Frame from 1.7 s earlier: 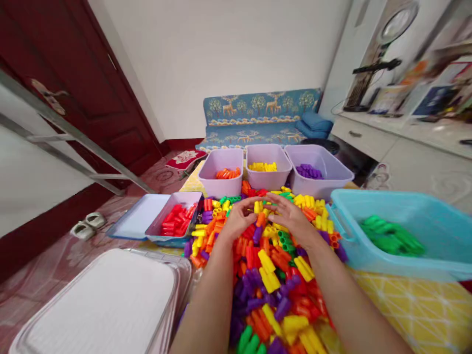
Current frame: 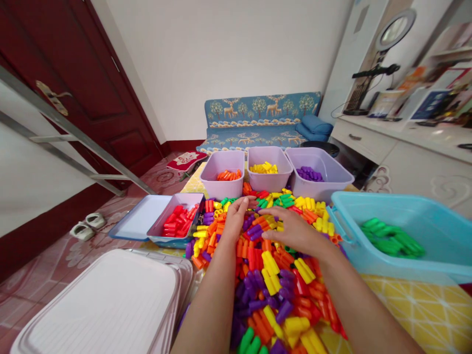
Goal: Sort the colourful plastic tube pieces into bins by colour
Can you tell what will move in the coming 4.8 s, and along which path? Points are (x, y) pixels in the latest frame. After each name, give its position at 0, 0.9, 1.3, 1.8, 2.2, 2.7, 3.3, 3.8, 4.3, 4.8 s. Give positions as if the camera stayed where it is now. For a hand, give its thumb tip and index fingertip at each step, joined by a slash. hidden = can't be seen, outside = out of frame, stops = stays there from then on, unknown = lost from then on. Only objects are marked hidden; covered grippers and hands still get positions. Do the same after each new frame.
purple tube piece: hidden hidden hidden hidden hidden hidden (251, 208) (259, 206) stops
left hand: (249, 198)/(256, 199) (251, 200)/(256, 197) (251, 204)/(253, 203) (257, 220)/(263, 205) (256, 223)/(269, 207) (262, 217)/(268, 202) (255, 213)/(261, 197) (258, 205)/(254, 197) (262, 209)/(259, 197) (259, 204)/(259, 205)
right hand: (265, 232)/(258, 212) (274, 212)/(276, 203) (270, 219)/(268, 208) (271, 224)/(265, 204) (272, 227)/(265, 203) (270, 224)/(264, 204) (276, 212)/(271, 205) (278, 212)/(275, 208) (268, 214)/(267, 203) (274, 222)/(269, 214)

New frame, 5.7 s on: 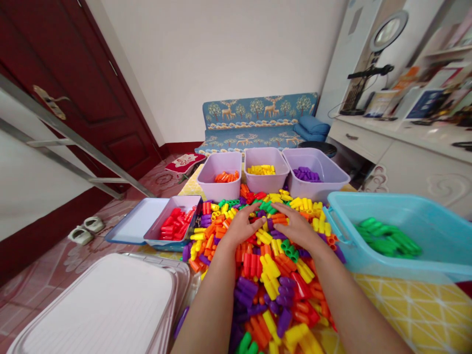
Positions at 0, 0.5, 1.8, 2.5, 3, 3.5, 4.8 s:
red tube piece: hidden hidden hidden (258, 207) (205, 193) hidden hidden
left hand: (265, 219)/(263, 203) (262, 214)/(262, 205) (261, 212)/(260, 213) (261, 212)/(259, 200) (204, 194)/(200, 192) (212, 192)/(213, 189) (263, 213)/(260, 210)
right hand: (277, 224)/(269, 205) (266, 219)/(261, 206) (273, 213)/(274, 207) (267, 221)/(260, 205) (272, 215)/(266, 204) (275, 230)/(272, 217) (269, 211)/(272, 205)

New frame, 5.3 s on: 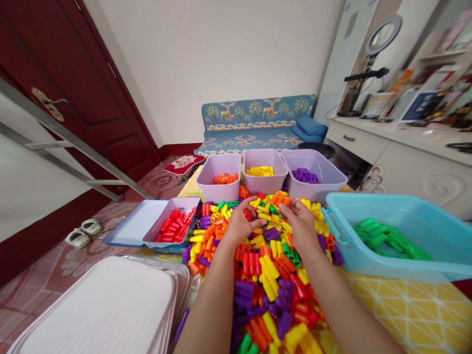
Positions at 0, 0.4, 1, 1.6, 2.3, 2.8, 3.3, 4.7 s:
red tube piece: (247, 213) (243, 203) hidden hidden hidden hidden hidden hidden
orange tube piece: (280, 201) (268, 212) (268, 212) (268, 215) (263, 207) (227, 181) (226, 179) hidden
left hand: (267, 221)/(259, 201) (242, 209)/(244, 192) (172, 206)/(165, 200) (252, 221)/(259, 210) (263, 210)/(259, 200) (228, 183)/(226, 180) (261, 226)/(257, 207) (254, 223)/(260, 210)
right hand: (281, 204)/(283, 202) (275, 210)/(278, 204) (275, 211)/(275, 206) (267, 221)/(261, 212) (267, 212)/(266, 208) (271, 209)/(269, 209) (272, 219)/(272, 213) (273, 209)/(271, 203)

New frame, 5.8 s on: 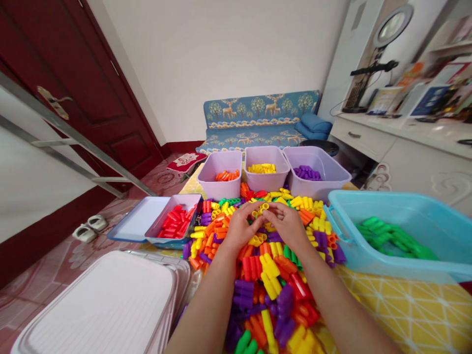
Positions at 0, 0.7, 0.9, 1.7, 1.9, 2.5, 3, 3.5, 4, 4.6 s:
yellow tube piece: (260, 209) (227, 168) hidden hidden hidden hidden hidden hidden hidden hidden
green tube piece: hidden hidden hidden (256, 213) (258, 214) (260, 216) hidden hidden hidden (348, 180)
left hand: (264, 217)/(266, 204) (227, 172)/(224, 160) (240, 189)/(242, 180) (263, 220)/(253, 206) (263, 223)/(260, 207) (263, 229)/(267, 207) (261, 207)/(264, 203) (261, 206)/(264, 210) (266, 212)/(259, 206) (256, 212)/(258, 198)
right hand: (264, 212)/(263, 206) (266, 210)/(265, 205) (265, 211)/(264, 206) (267, 210)/(265, 207) (267, 210)/(266, 207) (269, 209)/(267, 205) (261, 217)/(260, 204) (260, 217)/(260, 206) (265, 217)/(263, 212) (347, 189)/(349, 189)

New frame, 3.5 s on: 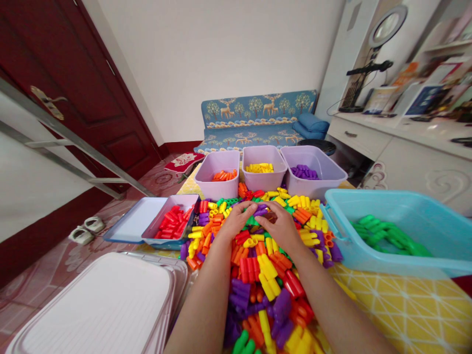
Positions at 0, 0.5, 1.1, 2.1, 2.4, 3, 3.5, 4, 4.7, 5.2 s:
green tube piece: hidden (250, 208) (252, 204) (274, 197) (359, 208) hidden hidden hidden hidden hidden
yellow tube piece: hidden hidden hidden hidden hidden hidden (254, 208) (247, 201) (252, 203) (245, 199)
yellow tube piece: hidden hidden hidden hidden hidden hidden hidden hidden (263, 214) (277, 228)
left hand: (258, 205)/(262, 210) (263, 212)/(257, 206) (254, 212)/(256, 198) (259, 205)/(262, 200) (265, 216)/(266, 203) (263, 222)/(265, 207) (261, 214)/(261, 198) (251, 203)/(251, 197) (248, 203)/(251, 202) (242, 198)/(244, 197)
right hand: (258, 217)/(257, 206) (263, 217)/(261, 212) (343, 187)/(345, 188) (276, 201)/(278, 195) (327, 184)/(314, 180) (273, 228)/(274, 207) (265, 221)/(262, 197) (258, 218)/(257, 202) (264, 210)/(262, 212) (280, 224)/(277, 225)

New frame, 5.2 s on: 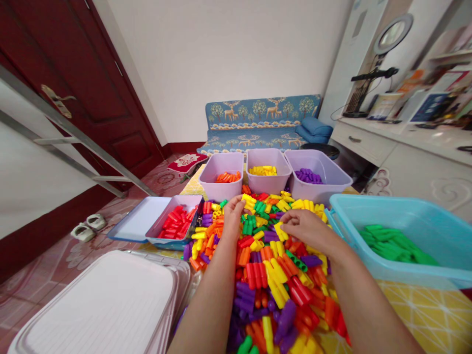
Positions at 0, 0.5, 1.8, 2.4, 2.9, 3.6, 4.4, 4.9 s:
yellow tube piece: (281, 231) (268, 168) hidden hidden hidden hidden hidden hidden
green tube piece: hidden hidden hidden hidden (254, 215) (260, 204) (258, 205) (261, 213)
left hand: (246, 200)/(248, 199) (255, 202)/(255, 201) (259, 218)/(260, 203) (259, 222)/(259, 203) (260, 219)/(261, 211) (264, 210)/(259, 210) (255, 211)/(252, 209) (257, 206)/(258, 208)
right hand: (284, 228)/(281, 229) (279, 203)/(288, 184) (271, 219)/(272, 201) (267, 229)/(266, 207) (268, 230)/(265, 210) (268, 215)/(269, 208) (313, 192)/(307, 188) (265, 218)/(267, 214)

